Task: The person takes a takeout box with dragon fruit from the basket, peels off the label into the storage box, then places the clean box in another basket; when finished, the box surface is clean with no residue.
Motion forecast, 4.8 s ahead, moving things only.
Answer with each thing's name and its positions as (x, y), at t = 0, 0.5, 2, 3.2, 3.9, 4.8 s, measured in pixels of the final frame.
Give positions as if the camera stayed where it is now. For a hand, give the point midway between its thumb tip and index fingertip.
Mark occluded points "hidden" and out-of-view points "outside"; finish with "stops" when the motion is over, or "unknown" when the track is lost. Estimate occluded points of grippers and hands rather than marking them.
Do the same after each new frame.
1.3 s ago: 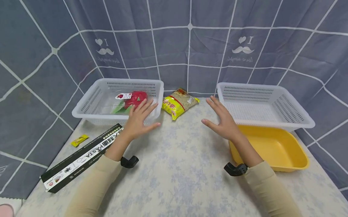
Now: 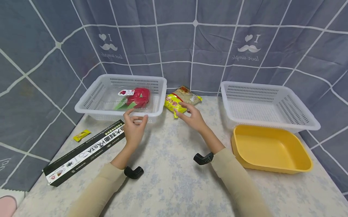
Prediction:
right hand: (176, 108) (163, 101) (142, 88) (143, 91) (138, 91) (140, 93)

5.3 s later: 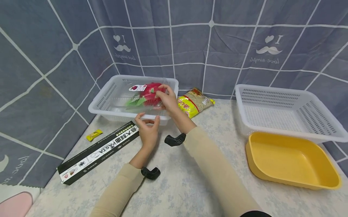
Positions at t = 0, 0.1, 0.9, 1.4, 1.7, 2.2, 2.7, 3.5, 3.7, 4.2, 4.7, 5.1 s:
clear takeout box with dragon fruit: (141, 96) (141, 95) (148, 88) (157, 88) (163, 90) (172, 97) (183, 108) (196, 128) (199, 132) (201, 140) (199, 146) (199, 146)
white and red fruit label sticker: (138, 88) (139, 86) (146, 80) (157, 80) (163, 82) (172, 89) (183, 101) (196, 122) (199, 126) (202, 135) (199, 142) (200, 142)
right hand: (155, 91) (157, 90) (169, 86) (183, 88) (192, 91) (204, 101) (218, 114) (232, 134) (235, 138) (235, 149) (229, 153) (229, 153)

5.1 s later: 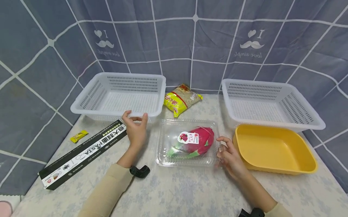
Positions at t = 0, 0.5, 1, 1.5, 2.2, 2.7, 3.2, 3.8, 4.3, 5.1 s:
left hand: (136, 112) (150, 124) (162, 133) (164, 135) stops
right hand: (216, 147) (216, 146) (216, 146) (216, 146) (218, 143) (208, 137) (199, 136) (193, 136) stops

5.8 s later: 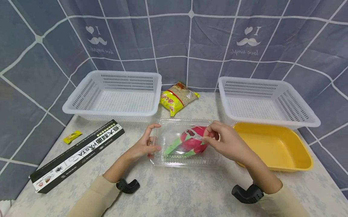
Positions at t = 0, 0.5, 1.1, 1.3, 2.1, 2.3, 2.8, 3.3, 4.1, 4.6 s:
white and red fruit label sticker: (195, 134) (208, 135) (236, 139) (244, 141) (254, 151) stops
right hand: (204, 140) (219, 142) (245, 146) (252, 148) (262, 156) (262, 156) (263, 153) (263, 152) (260, 144) (258, 143)

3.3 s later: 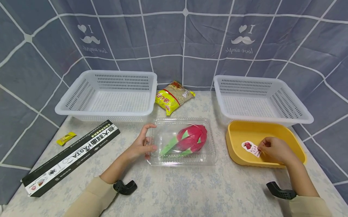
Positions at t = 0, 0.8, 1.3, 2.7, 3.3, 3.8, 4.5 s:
clear takeout box with dragon fruit: (181, 141) (182, 141) (183, 139) (187, 137) (193, 127) (199, 116) (214, 108)
left hand: (155, 137) (156, 140) (158, 139) (159, 135) (161, 127) (166, 116) (182, 105)
right hand: (258, 149) (256, 142) (253, 141) (255, 139) (260, 136) (268, 125) (275, 115)

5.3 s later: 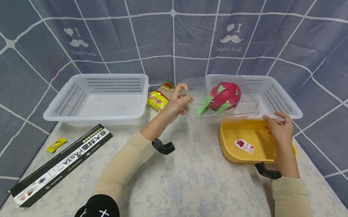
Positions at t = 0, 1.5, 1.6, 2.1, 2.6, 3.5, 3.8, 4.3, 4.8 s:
clear takeout box with dragon fruit: (220, 98) (244, 89) (244, 89) (243, 95) (241, 99) (244, 99) stops
left hand: (187, 94) (224, 81) (226, 81) (228, 85) (229, 89) (233, 89) (233, 90) (232, 90) (234, 84)

